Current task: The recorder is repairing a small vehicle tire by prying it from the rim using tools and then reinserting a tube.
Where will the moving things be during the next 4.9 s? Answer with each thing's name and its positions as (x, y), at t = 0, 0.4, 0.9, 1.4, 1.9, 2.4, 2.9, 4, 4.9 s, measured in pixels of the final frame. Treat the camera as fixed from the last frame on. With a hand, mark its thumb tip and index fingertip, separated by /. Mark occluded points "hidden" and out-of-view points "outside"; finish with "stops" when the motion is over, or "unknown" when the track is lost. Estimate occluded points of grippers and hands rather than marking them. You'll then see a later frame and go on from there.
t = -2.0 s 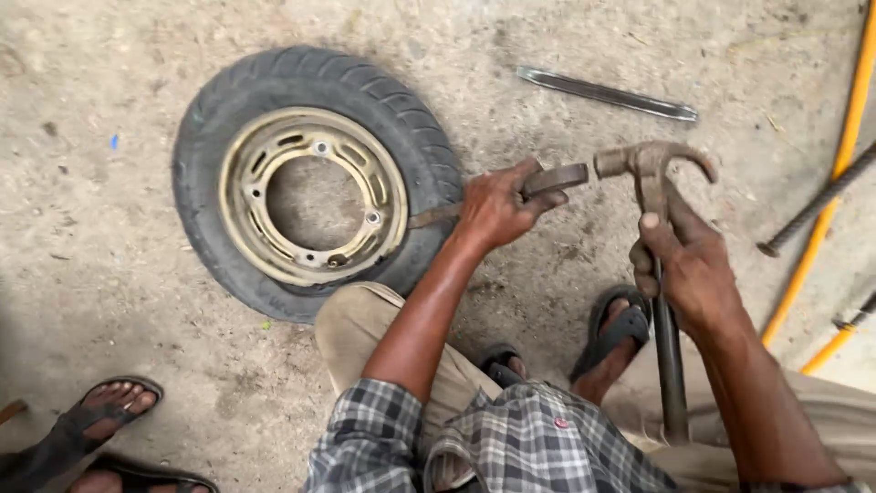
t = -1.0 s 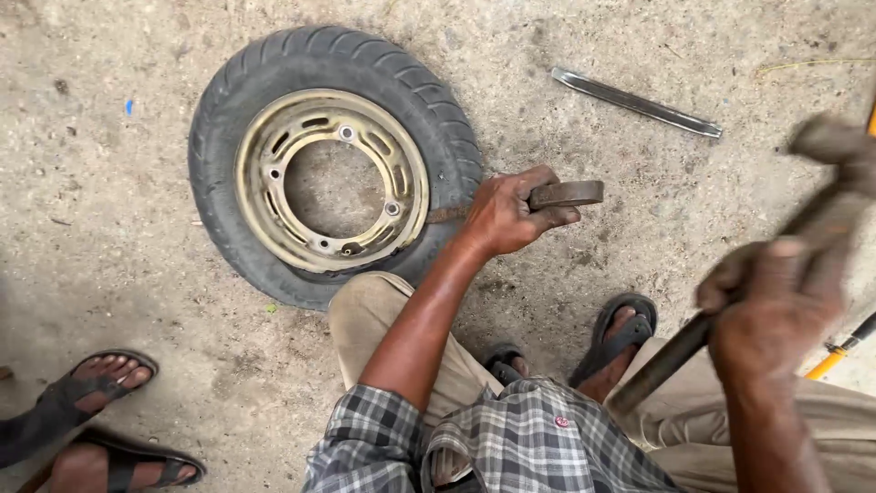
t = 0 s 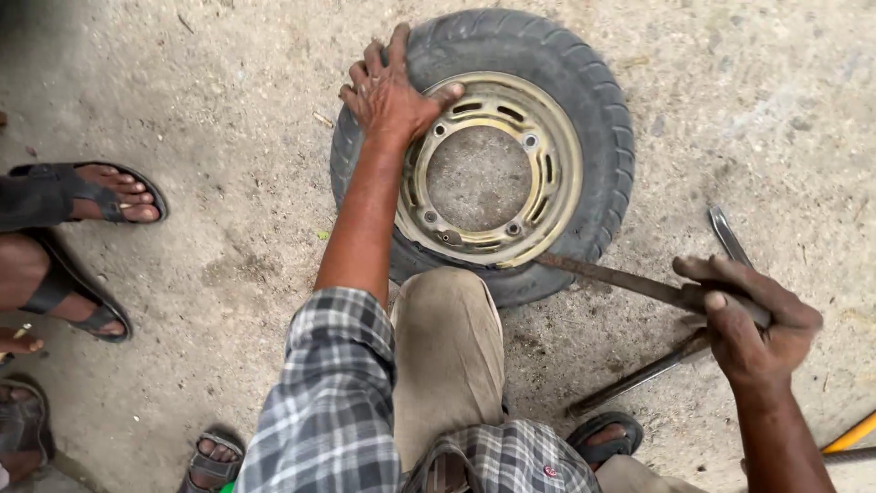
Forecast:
small tire on gold rim: (482, 162) (455, 137) (447, 143) (480, 147) (458, 160) (464, 173) (456, 168) (457, 179) (467, 181)
rusty pry bar with looped end: (650, 288) (549, 213) (488, 167) (670, 189) (651, 239) (645, 292) (626, 288) (630, 295) (569, 150)
left hand: (456, 83)/(384, 13) (452, 86)/(395, 26) (441, 99)/(389, 33) (450, 91)/(389, 21) (428, 117)/(376, 73) (500, 242)/(488, 216) (505, 228)/(490, 218) (506, 237)/(494, 228) (499, 242)/(493, 240)
right hand: (717, 283)/(713, 253) (570, 199)/(560, 192) (452, 63)/(460, 43) (727, 187)/(714, 190) (707, 303)/(691, 273) (714, 334)/(682, 308) (690, 334)/(672, 307) (690, 314)/(684, 279) (526, 35)/(548, 39)

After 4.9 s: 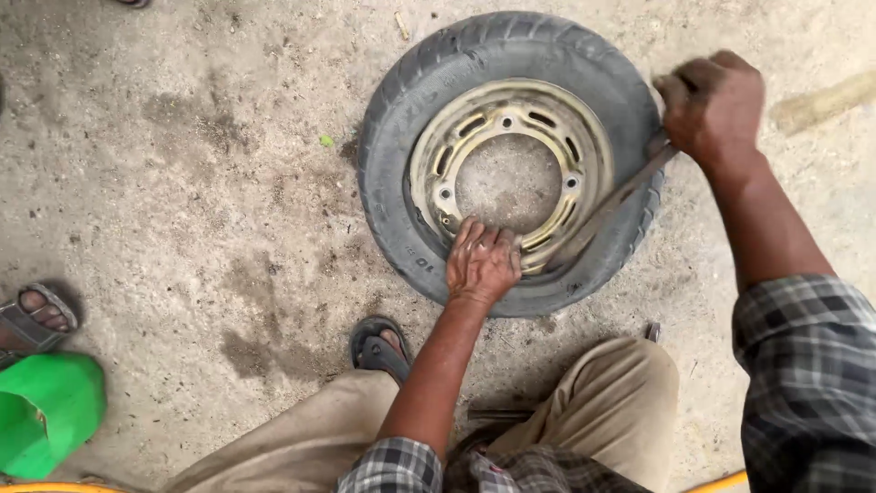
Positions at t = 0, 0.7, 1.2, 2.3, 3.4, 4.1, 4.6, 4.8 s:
small tire on gold rim: (511, 167) (514, 176) (477, 183) (472, 176) (473, 179) (478, 190) (456, 198) (461, 198)
rusty pry bar with looped end: (619, 196) (687, 265) (727, 333) (534, 358) hidden (654, 294) (585, 360) (576, 356)
left hand: (512, 239)/(502, 234) (537, 251)/(532, 214) (445, 241)/(448, 227) (475, 260)/(465, 229) (466, 263)/(458, 235) (484, 267)/(472, 245) (485, 265)/(478, 239) (487, 268)/(481, 241)
right hand: (657, 78)/(668, 95) (624, 269)/(663, 284) (698, 392)/(696, 352) (559, 428)/(557, 393) unknown

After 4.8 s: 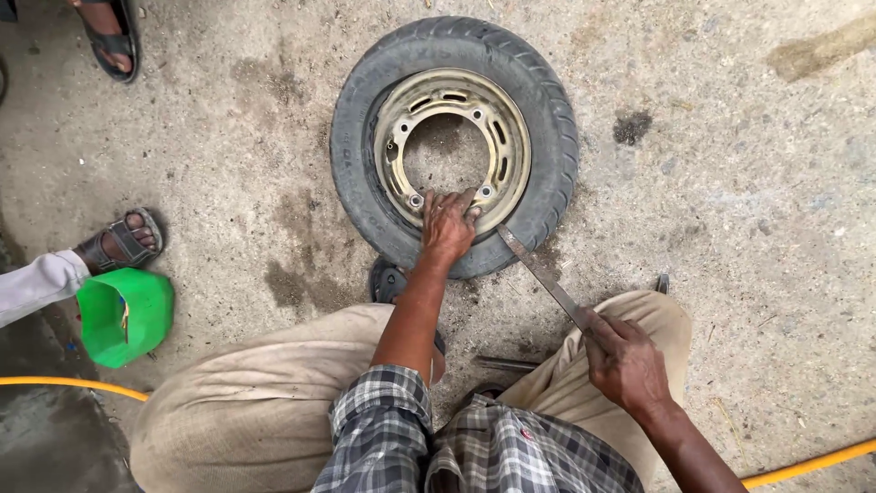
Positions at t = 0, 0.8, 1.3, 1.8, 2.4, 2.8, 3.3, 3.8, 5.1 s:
small tire on gold rim: (453, 148) (458, 146) (458, 144) (462, 132) (461, 151) (451, 158) (435, 167) (448, 139) (462, 134)
rusty pry bar with looped end: (552, 285) (560, 282) (558, 261) (473, 126) (600, 165) (637, 155) (624, 154) (640, 214) (529, 280)
left hand: (476, 213)/(472, 190) (478, 214)/(477, 188) (480, 215)/(479, 187) (475, 203)/(479, 181) (473, 216)/(480, 192) (481, 218)/(480, 172) (432, 213)/(455, 196) (442, 204)/(446, 186) (461, 199)/(462, 186)
right hand: (588, 340)/(585, 311) (601, 327)/(592, 308) (578, 286)/(582, 251) (414, 33)/(411, 17) (631, 128)/(630, 136) (578, 196)/(592, 198) (582, 198)/(613, 190) (622, 247)/(617, 239) (550, 318)/(551, 292)

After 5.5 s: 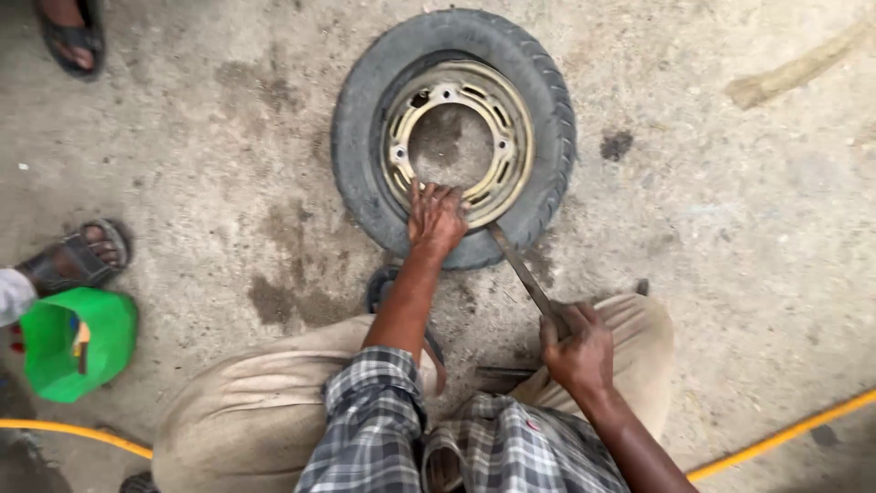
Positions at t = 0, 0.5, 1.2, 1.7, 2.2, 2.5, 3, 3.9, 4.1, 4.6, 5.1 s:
small tire on gold rim: (453, 140) (440, 173) (453, 163) (455, 163) (459, 161) (457, 160) (453, 155) (448, 167) (458, 168) (436, 174) (438, 160)
rusty pry bar with looped end: (527, 279) (476, 203) (555, 302) (535, 309) (539, 304) (532, 303) (518, 238) (554, 187) (567, 272) (561, 295) (546, 268)
left hand: (463, 213)/(458, 194) (459, 224)/(455, 207) (462, 220)/(460, 213) (460, 228)/(459, 212) (465, 223)/(461, 211) (465, 225)/(463, 211) (468, 225)/(463, 208) (456, 230)/(460, 217) (471, 228)/(470, 209) (428, 233)/(444, 209) (462, 219)/(458, 196)
right hand: (551, 313)/(550, 307) (464, 139)/(472, 142) (590, 349)/(594, 326) (578, 344)/(559, 338) (576, 362)/(573, 329) (563, 366)/(562, 336) (548, 242)/(549, 218) (614, 153)/(610, 125) (629, 321)/(613, 289) (598, 336)/(596, 315) (585, 300)/(579, 285)

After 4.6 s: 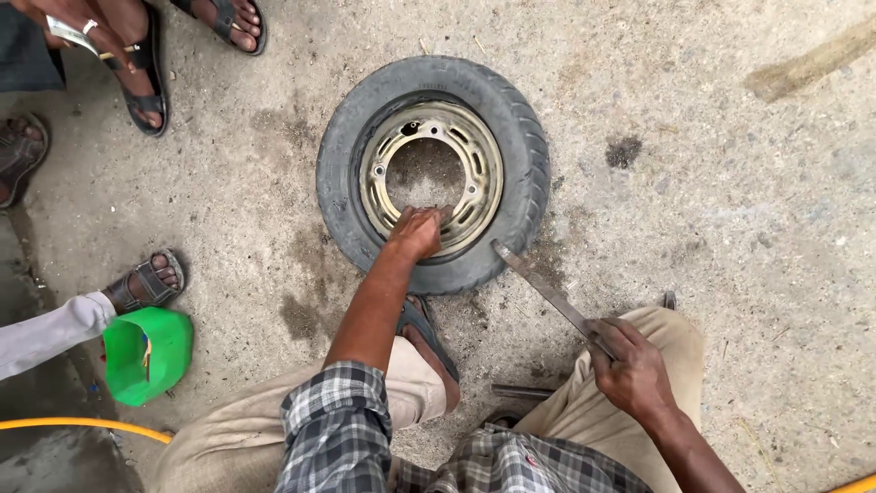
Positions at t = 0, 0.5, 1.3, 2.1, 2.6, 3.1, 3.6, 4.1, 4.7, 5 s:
small tire on gold rim: (433, 175) (434, 161) (431, 168) (418, 165) (420, 170) (433, 185) (440, 148) (445, 145) (455, 148) (445, 146)
rusty pry bar with looped end: (554, 299) (537, 270) (510, 251) (444, 159) (557, 195) (560, 251) (535, 278) (535, 275) (532, 286) (526, 260)
left hand: (426, 236)/(444, 210) (460, 220)/(456, 196) (455, 218)/(455, 187) (443, 213)/(442, 192) (453, 216)/(450, 185) (441, 232)/(463, 189) (455, 210)/(455, 183) (461, 214)/(461, 184) (472, 212)/(467, 183) (471, 208)/(468, 186)
right hand: (593, 342)/(591, 320) (577, 304)/(572, 288) (544, 269)/(541, 259) (410, 76)/(408, 57) (600, 228)/(585, 232) (608, 315)/(607, 299) (559, 327)/(561, 310) (561, 318)/(562, 303) (555, 330)/(558, 302) (562, 291)/(557, 275)

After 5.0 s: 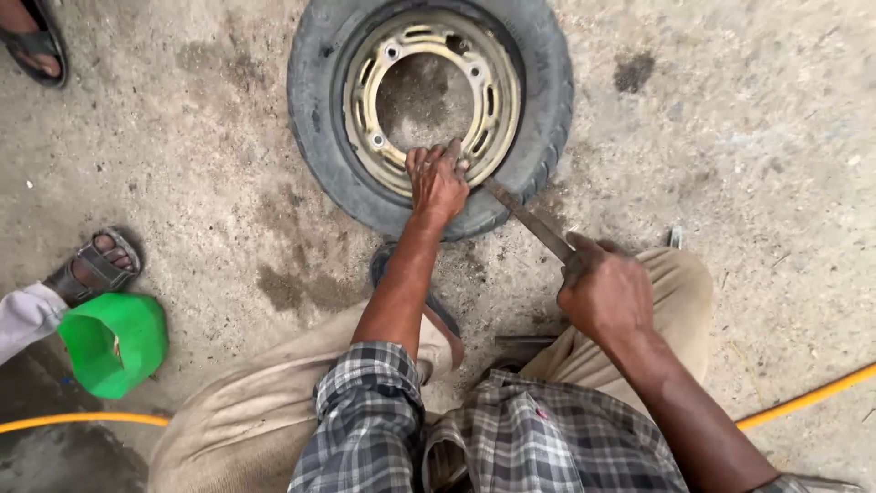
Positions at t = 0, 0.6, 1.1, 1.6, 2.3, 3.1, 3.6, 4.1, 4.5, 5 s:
small tire on gold rim: (430, 96) (430, 101) (423, 108) (432, 102) (421, 132) (418, 120) (418, 125) (419, 112) (403, 156) (413, 134)
rusty pry bar with looped end: (537, 227) (505, 185) (475, 103) (564, 69) (582, 249) (550, 212) (481, 135) (446, 127) (558, 118) (741, 103)
left hand: (464, 167)/(459, 142) (453, 178)/(449, 144) (450, 172)/(452, 151) (448, 180)/(456, 154) (450, 208)/(443, 165) (501, 223)/(453, 145) (436, 174)/(412, 144) (449, 191)/(434, 160) (443, 204)/(427, 178) (451, 191)/(425, 171)
right hand: (580, 260)/(571, 241) (536, 157)/(510, 146) outside outside (623, 287)/(626, 267) (594, 234)/(589, 228) (446, 49)/(433, 34) (378, 64)/(359, 25) (343, 52)/(309, 5) (740, 30)/outside

